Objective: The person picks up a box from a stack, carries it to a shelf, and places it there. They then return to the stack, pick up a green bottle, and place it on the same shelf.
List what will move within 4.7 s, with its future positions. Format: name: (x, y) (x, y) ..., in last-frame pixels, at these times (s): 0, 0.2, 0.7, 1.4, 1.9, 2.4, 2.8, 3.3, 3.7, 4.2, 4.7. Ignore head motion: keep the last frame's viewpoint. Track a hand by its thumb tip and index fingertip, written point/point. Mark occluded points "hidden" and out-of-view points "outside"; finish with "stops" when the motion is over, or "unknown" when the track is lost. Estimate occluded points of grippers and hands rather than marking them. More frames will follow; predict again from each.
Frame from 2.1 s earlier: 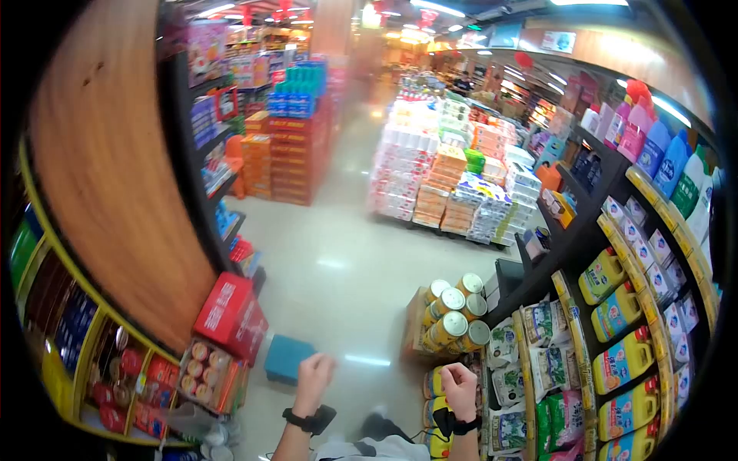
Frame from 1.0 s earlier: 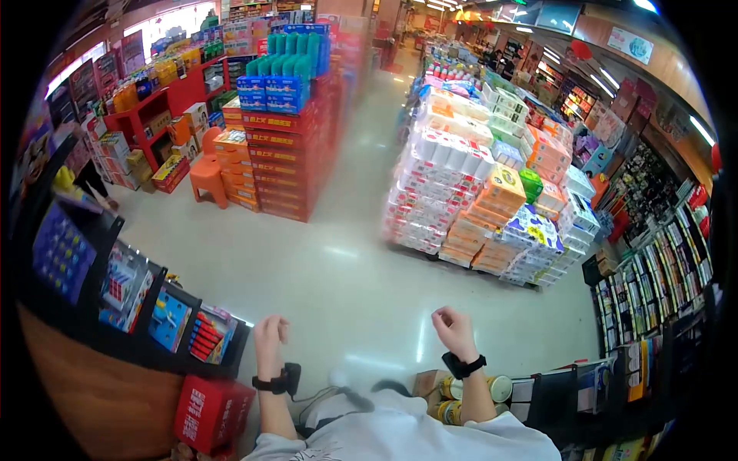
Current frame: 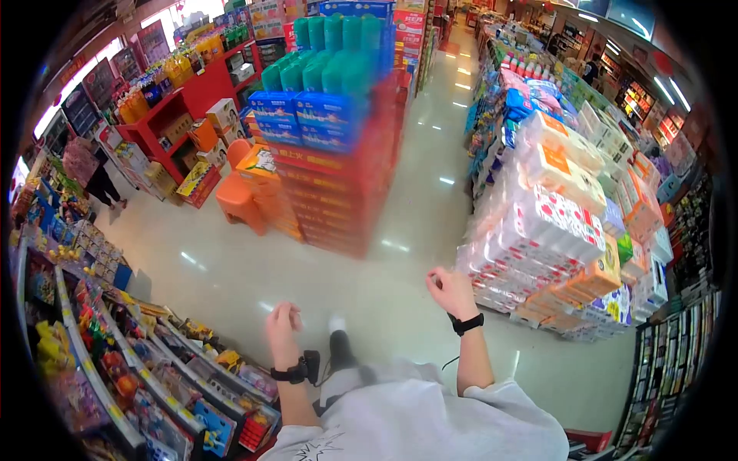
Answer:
blue mosquito repellent box: (324, 111) (324, 111) (324, 111) (326, 112) (333, 119) (344, 151) (375, 199) (439, 278) (475, 384) outside outside
left hand: (286, 303)/(296, 312) (269, 248)/(277, 257) (273, 183)/(278, 189) (298, 126)/(304, 130) (298, 121)/(304, 126) (306, 120)/(310, 136) (352, 169)/(348, 182) (421, 227)/(409, 240) (496, 330)/(479, 335) outside unknown
right hand: (430, 278)/(433, 278) (409, 257)/(411, 253) (361, 141)/(364, 132) (342, 109)/(351, 93) (341, 120)/(353, 101) (340, 162)/(359, 141) (371, 220)/(396, 202) (429, 311)/(460, 306) (453, 414)/(477, 427) outside unknown

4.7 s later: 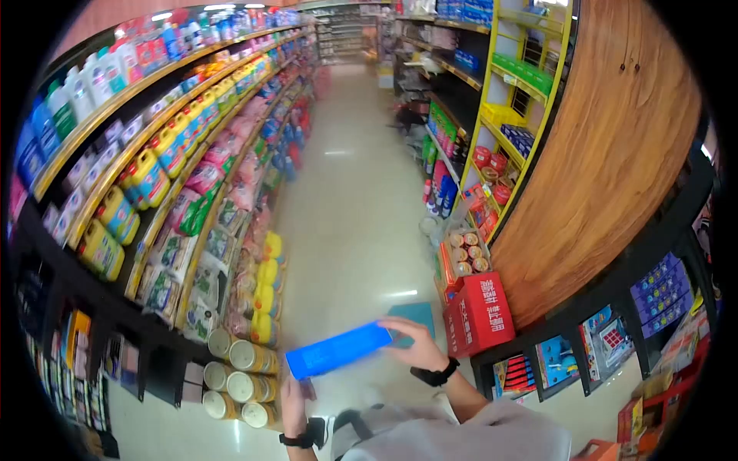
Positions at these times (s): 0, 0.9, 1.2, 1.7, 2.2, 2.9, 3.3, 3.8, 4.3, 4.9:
blue mosquito repellent box: (339, 350) (334, 157) (345, 135) (374, 94) (413, 67) (451, 49) (459, 53) (463, 58) stops
left hand: (293, 371)/(307, 377) (306, 164)/(306, 167) (322, 140)/(322, 146) (355, 96)/(357, 102) (398, 66)/(399, 70) (441, 48)/(444, 50) (449, 50)/(452, 53) (451, 52)/(453, 54) (440, 42)/(443, 44) (386, 106)/(384, 109)
right hand: (384, 350)/(379, 324) (354, 153)/(357, 139) (361, 127)/(365, 117) (385, 87)/(388, 79) (418, 63)/(421, 57) (453, 48)/(458, 46) (461, 52)/(468, 51) (466, 58)/(473, 57) (442, 47)/(445, 46) (367, 107)/(367, 109)

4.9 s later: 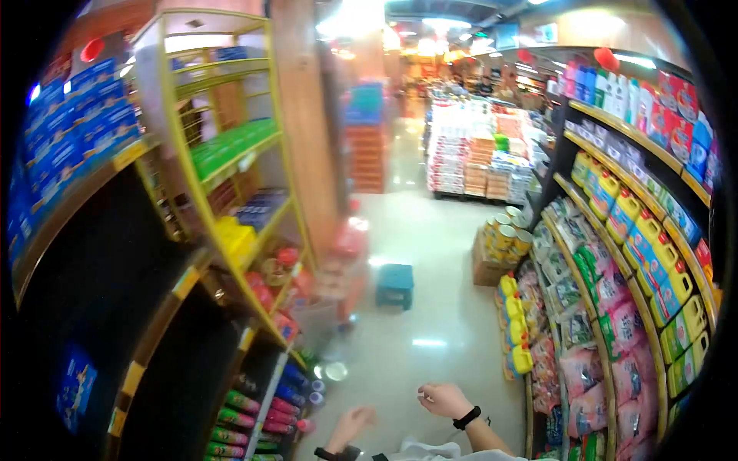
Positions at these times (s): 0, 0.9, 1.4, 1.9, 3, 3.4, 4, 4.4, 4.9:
left hand: (368, 413)/(372, 414) (487, 260)/(489, 266) (467, 224)/(470, 227) (454, 177)/(456, 180) (427, 140)/(429, 142) (421, 129)/(422, 132) (410, 125)/(412, 127) (399, 121)/(401, 122) (380, 119)/(381, 121)
right hand: (422, 398)/(421, 393) (516, 266)/(516, 268) (501, 224)/(500, 225) (485, 177)/(484, 177) (452, 147)/(452, 148) (443, 133)/(443, 134) (434, 130)/(434, 131) (419, 124)/(419, 124) (402, 120)/(401, 121)

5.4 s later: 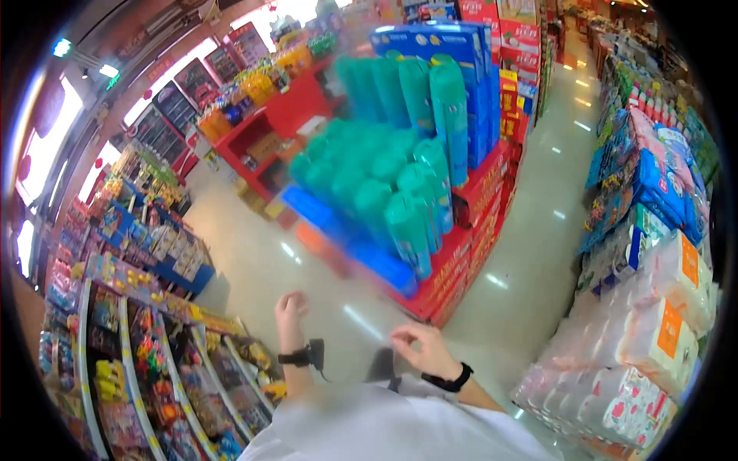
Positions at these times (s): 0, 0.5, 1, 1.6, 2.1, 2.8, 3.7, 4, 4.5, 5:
blue mosquito repellent box: (314, 211) (313, 213) (312, 215) (302, 248) (359, 387) outside hidden hidden hidden hidden
left hand: (294, 291)/(300, 287) (275, 216)/(285, 213) (281, 208)/(294, 206) (266, 228)/(275, 231) (313, 337)/(327, 333) outside unknown
right hand: (396, 343)/(393, 335) (310, 248)/(318, 227) (305, 242)/(316, 221) (298, 276)/(313, 252) (349, 447)/(377, 451) unknown

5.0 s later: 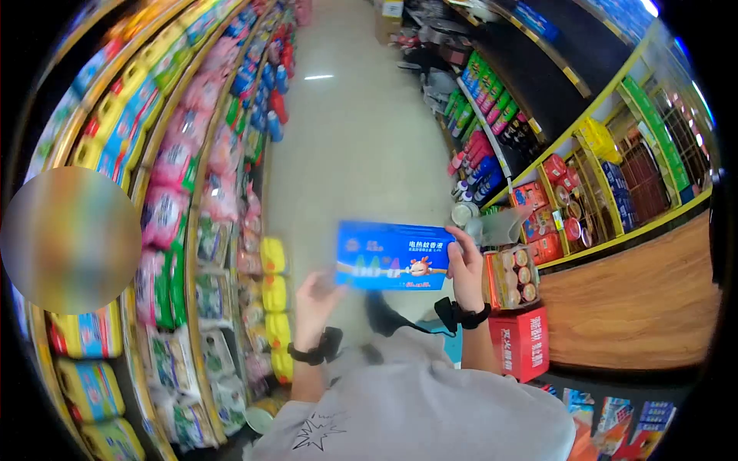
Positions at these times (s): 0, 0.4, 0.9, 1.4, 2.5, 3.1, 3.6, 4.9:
blue mosquito repellent box: (393, 256) (428, 127) (448, 44) (498, 10) (528, 10) (529, 9) hidden hidden
left hand: (342, 291)/(333, 273) (384, 140)/(378, 128) (418, 42)/(418, 38) (478, 7)/(478, 7) (519, 1)/(524, 8) (493, 33)/(494, 36) (459, 69)/(452, 66) (465, 384)/(455, 386)
right hand: (452, 242)/(447, 228) (470, 127)/(470, 119) (475, 49)/(483, 47) (510, 19)/(517, 15) (528, 5)/(540, 13) (486, 43)/(491, 46) (424, 71)/(425, 75) (379, 420)/(385, 425)

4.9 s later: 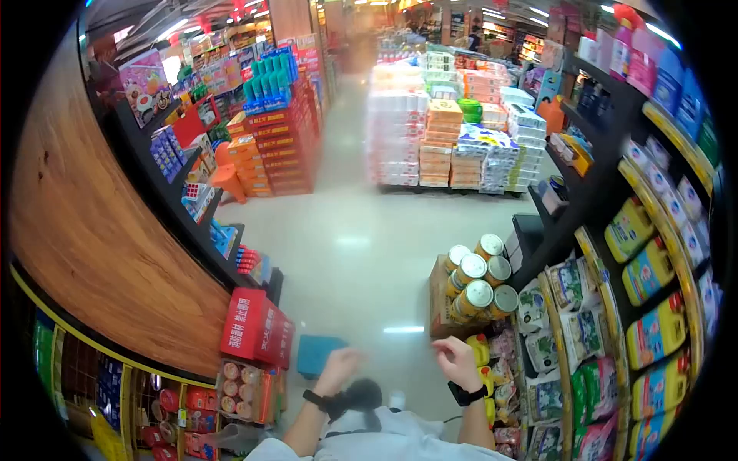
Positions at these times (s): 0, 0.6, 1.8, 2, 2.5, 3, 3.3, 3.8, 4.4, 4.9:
blue mosquito repellent box: (274, 105) (274, 105) (274, 105) (274, 105) (274, 105) (274, 105) (275, 106) (286, 109) (323, 113) (347, 139)
left hand: (355, 358)/(365, 358) (325, 217)/(330, 216) (275, 133)/(275, 135) (265, 131)/(266, 132) (264, 111)/(265, 113) (265, 103)/(267, 105) (263, 108)/(264, 110) (274, 105)/(278, 108) (318, 104)/(319, 109) (354, 123)/(353, 131)
right hand: (443, 347)/(438, 341) (382, 198)/(378, 194) (321, 122)/(317, 121) (305, 114)/(300, 113) (294, 101)/(293, 99) (282, 93)/(284, 88) (281, 97)/(282, 91) (289, 98)/(292, 93) (314, 105)/(322, 100) (330, 131)/(335, 129)

